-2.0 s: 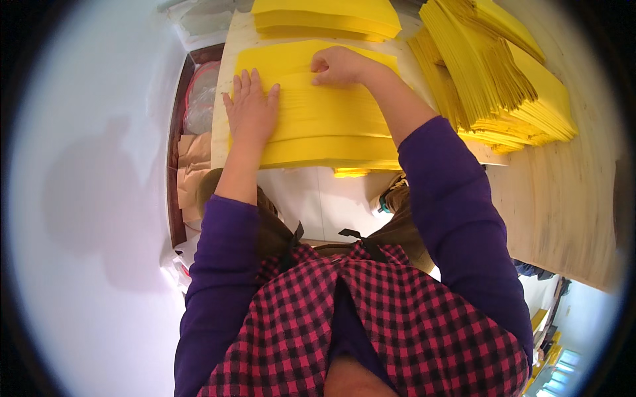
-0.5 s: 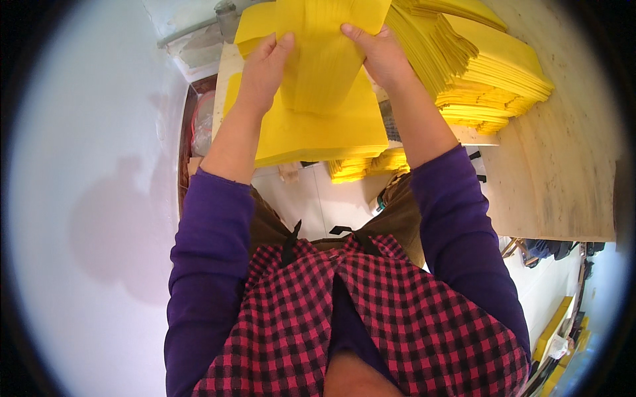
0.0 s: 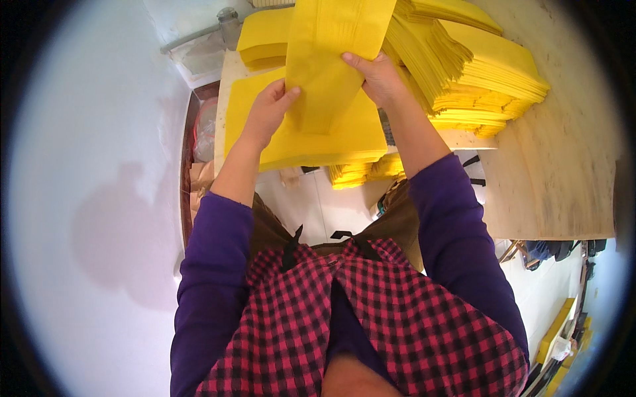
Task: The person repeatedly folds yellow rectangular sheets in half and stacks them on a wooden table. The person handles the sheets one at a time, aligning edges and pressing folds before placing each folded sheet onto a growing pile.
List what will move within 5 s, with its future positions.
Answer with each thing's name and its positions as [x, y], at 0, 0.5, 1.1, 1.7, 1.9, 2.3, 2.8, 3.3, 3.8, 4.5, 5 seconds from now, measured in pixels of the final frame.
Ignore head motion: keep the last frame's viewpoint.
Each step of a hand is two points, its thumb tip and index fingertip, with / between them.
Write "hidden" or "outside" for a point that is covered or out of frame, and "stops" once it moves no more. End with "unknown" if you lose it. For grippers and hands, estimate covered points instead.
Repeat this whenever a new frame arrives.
folded yellow sheet bundle: [330, 52] [342, 68] [359, 143] [408, 159] [411, 181] [428, 179] [537, 107] [515, 44] [505, 54] [507, 57] [508, 64]
left hand: [299, 87]/[303, 81] [304, 99]/[313, 101] [346, 165]/[351, 162] [361, 140]/[377, 112] [353, 172]/[353, 155] [337, 162]/[339, 153] [356, 36]/[362, 24] [442, 19]/[466, 15] [448, 48]/[475, 47] [466, 58]/[486, 54] [462, 59]/[479, 55]
right hand: [341, 50]/[340, 40] [364, 27]/[349, 26] [371, 131]/[358, 134] [405, 155]/[397, 147] [423, 177]/[413, 166] [460, 185]/[444, 167] [552, 117]/[547, 101] [542, 71]/[535, 56] [533, 80]/[526, 64] [534, 83]/[528, 68] [539, 76]/[533, 71]

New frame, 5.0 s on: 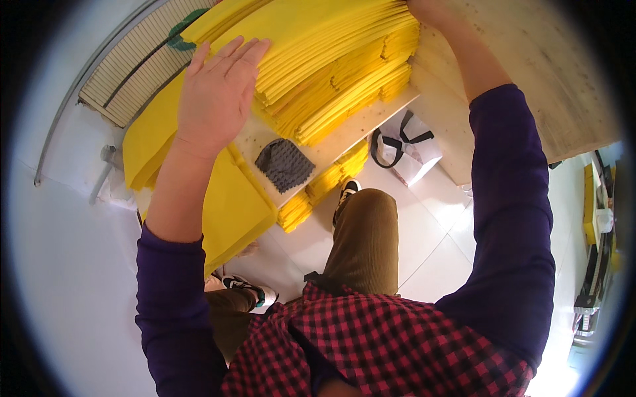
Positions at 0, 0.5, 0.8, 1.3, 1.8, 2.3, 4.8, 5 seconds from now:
folded yellow sheet bundle: [303, 16] [298, 16] [295, 16] [289, 16] stops
left hand: [249, 70]/[266, 42] [232, 67]/[243, 46] [222, 81]/[222, 35] [213, 213]/[226, 172] [191, 223]/[197, 176] [152, 262]/[143, 222] unknown
right hand: outside outside [400, 3]/outside [309, 254]/[303, 251] [313, 261]/[305, 257] [316, 251]/[309, 249] unknown

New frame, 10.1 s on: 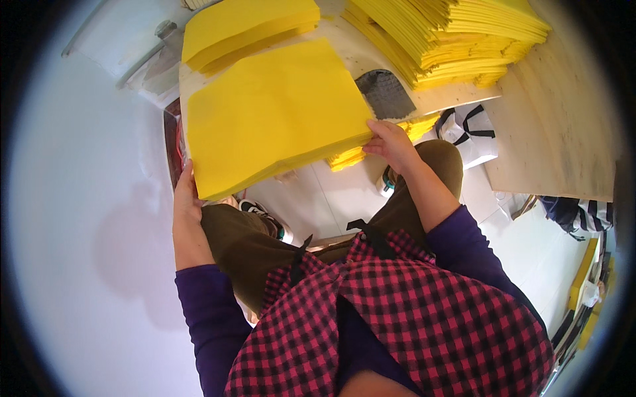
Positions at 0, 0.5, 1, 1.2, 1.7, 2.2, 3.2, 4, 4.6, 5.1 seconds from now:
left hand: [189, 160]/[202, 162] [192, 159]/[204, 162] [192, 160]/[202, 164] [192, 160]/[201, 163] [191, 163]/[201, 164] [189, 163]/[205, 166] [219, 121]/[218, 112] [179, 122]/[181, 112] [144, 153]/[154, 138] [141, 151]/[149, 135]
right hand: [369, 119]/[364, 125] [366, 117]/[360, 124] [362, 117]/[352, 125] [359, 115]/[348, 126] [358, 114]/[352, 124] [370, 118]/[362, 133] [315, 78]/[316, 71] [313, 69]/[313, 57] [255, 76]/[253, 65] [239, 106]/[236, 96]

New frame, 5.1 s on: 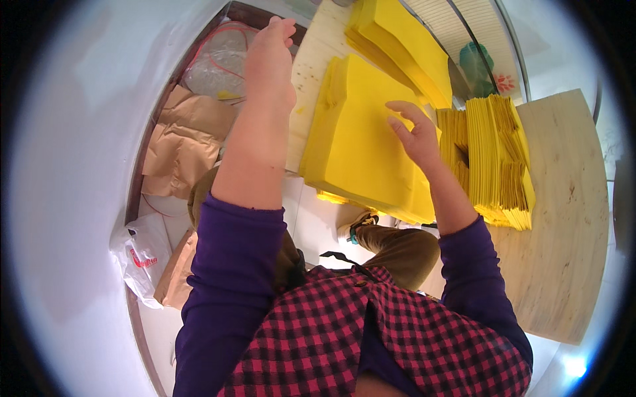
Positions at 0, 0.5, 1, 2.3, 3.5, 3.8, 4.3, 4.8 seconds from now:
batch of flat yellow sheets: [412, 48] [412, 48] [412, 48] [412, 48] [412, 48] [410, 44] [410, 44] [419, 29]
left hand: [273, 20]/[292, 20] [274, 15]/[293, 15] [275, 17]/[294, 18] [360, 127]/[363, 103] [367, 118]/[366, 100] [368, 117]/[366, 99] [368, 112]/[367, 95] [377, 99]/[375, 84]
right hand: [389, 120]/[390, 108] [395, 95]/[399, 76] [373, 104]/[383, 83] [400, 67]/[412, 54] [388, 41]/[393, 25] [386, 38]/[390, 23] [388, 31]/[394, 17] [443, 32]/[447, 25]

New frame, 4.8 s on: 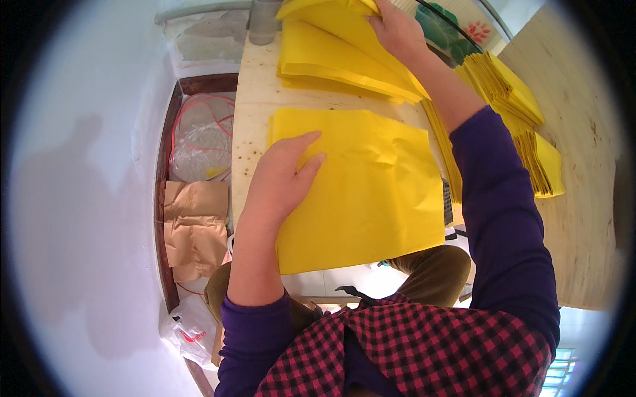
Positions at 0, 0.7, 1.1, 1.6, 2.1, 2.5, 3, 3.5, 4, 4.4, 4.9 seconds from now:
batch of flat yellow sheets: [353, 25] [345, 89] [349, 92] [342, 90] [344, 92] [394, 129] [377, 186] [388, 198] [391, 202] [392, 199] [405, 205]
left hand: [318, 154]/[314, 134] [279, 118]/[302, 112] [288, 129]/[292, 118] [285, 127]/[288, 116] [278, 127]/[281, 115] [272, 162]/[278, 128] [276, 219]/[285, 197] [276, 220]/[277, 193] [263, 226]/[249, 198] [266, 216]/[248, 193] [315, 245]/[304, 228]
right hand: [371, 17]/[373, 6] [335, 146]/[329, 122] [417, 151]/[396, 154] [435, 112]/[406, 114] [434, 75]/[426, 74] [506, 122]/[496, 109] [449, 214]/[438, 208] [453, 210]/[440, 205] [454, 221]/[442, 214] [436, 230]/[440, 215] [448, 239]/[445, 225]

